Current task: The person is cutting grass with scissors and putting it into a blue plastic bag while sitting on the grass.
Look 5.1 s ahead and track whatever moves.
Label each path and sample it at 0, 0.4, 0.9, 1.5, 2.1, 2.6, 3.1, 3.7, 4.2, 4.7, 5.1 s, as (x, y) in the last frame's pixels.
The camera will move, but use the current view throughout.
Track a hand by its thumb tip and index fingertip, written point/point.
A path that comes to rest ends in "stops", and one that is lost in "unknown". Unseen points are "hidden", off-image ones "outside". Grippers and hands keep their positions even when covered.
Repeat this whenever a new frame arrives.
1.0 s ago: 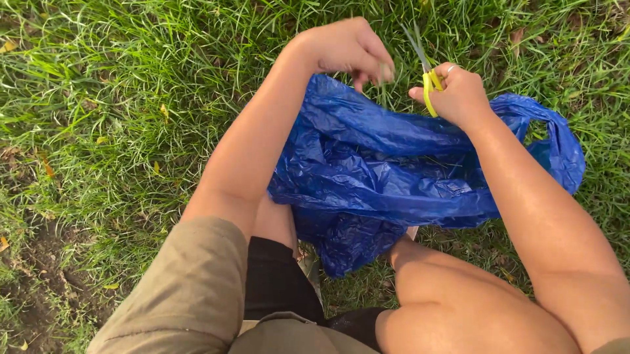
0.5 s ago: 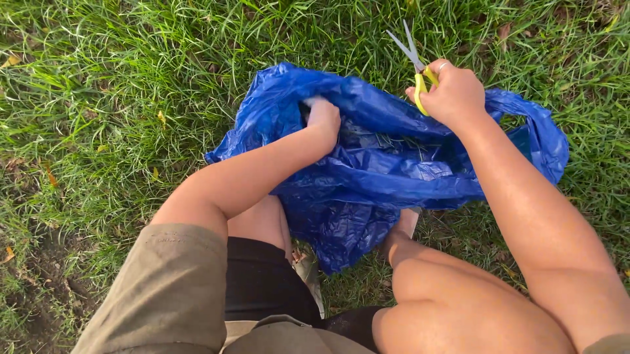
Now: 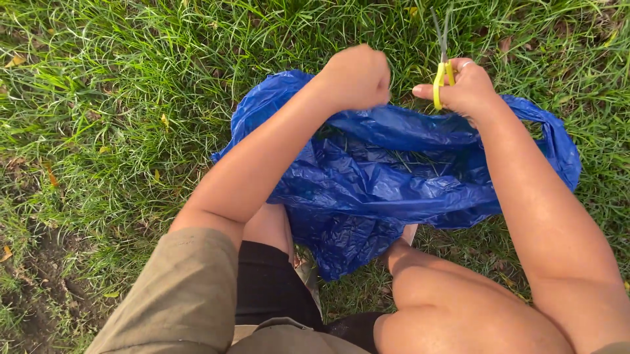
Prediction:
yellow-handled scissors: (443, 63) (441, 64) (423, 61) (404, 44) (413, 38) (395, 48) (361, 49) (353, 47) (363, 44) (342, 43) (359, 42)
blue plastic bag: (394, 172) (381, 169) stops
tuft of grass blades: hidden hidden hidden hidden hidden hidden (336, 36) (332, 17) (341, 28) (330, 16) (348, 20)
left hand: (379, 100)/(376, 98) (373, 56)/(376, 57) (347, 18)/outside (323, 42)/(322, 40) (350, 24)/outside (339, 32)/(333, 30) (331, 39)/(330, 37) (321, 20)/(324, 17) (329, 34)/(329, 31) (325, 17)/(320, 13) (335, 31)/(333, 22)
right hand: (414, 93)/(440, 69) (414, 92)/(441, 66) (404, 91)/(419, 71) (413, 49)/(415, 54) (413, 44)/(415, 41) (398, 59)/(388, 64) (365, 39)/(357, 64) (364, 35)/(349, 62) (364, 37)/(359, 54) (352, 32)/(333, 61) (371, 32)/(354, 57)

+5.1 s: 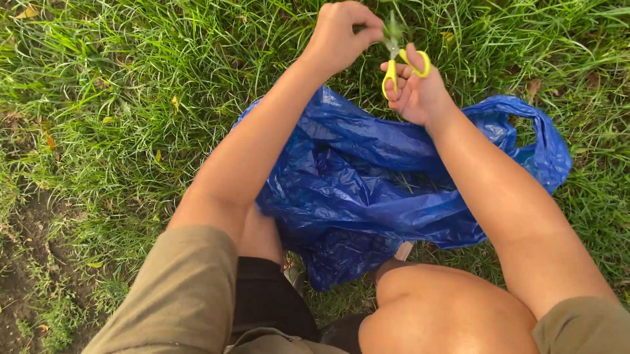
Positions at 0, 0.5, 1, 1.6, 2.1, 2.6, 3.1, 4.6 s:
yellow-handled scissors: (396, 54) (435, 71) (480, 82) (445, 85) (362, 80) (355, 61) (399, 47) (408, 57)
blue plastic bag: (388, 181) (388, 181) (407, 179) (383, 182) stops
tuft of grass blades: hidden hidden hidden hidden (331, 34) (346, 46) (405, 12) hidden
left hand: (375, 40)/(375, 31) (342, 141)/(340, 141) (417, 147)/(413, 143) (348, 47)/(307, 15) (326, 31)/(318, 29) (343, 55)/(342, 51) (375, 18)/(373, 31) (391, 10)/(383, 10)
right hand: (410, 46)/(387, 68) (464, 63)/(422, 85) (507, 82)/(459, 95) (467, 80)/(428, 99) (377, 67)/(352, 99) (357, 56)/(351, 69) (432, 40)/(389, 66) (425, 47)/(394, 70)

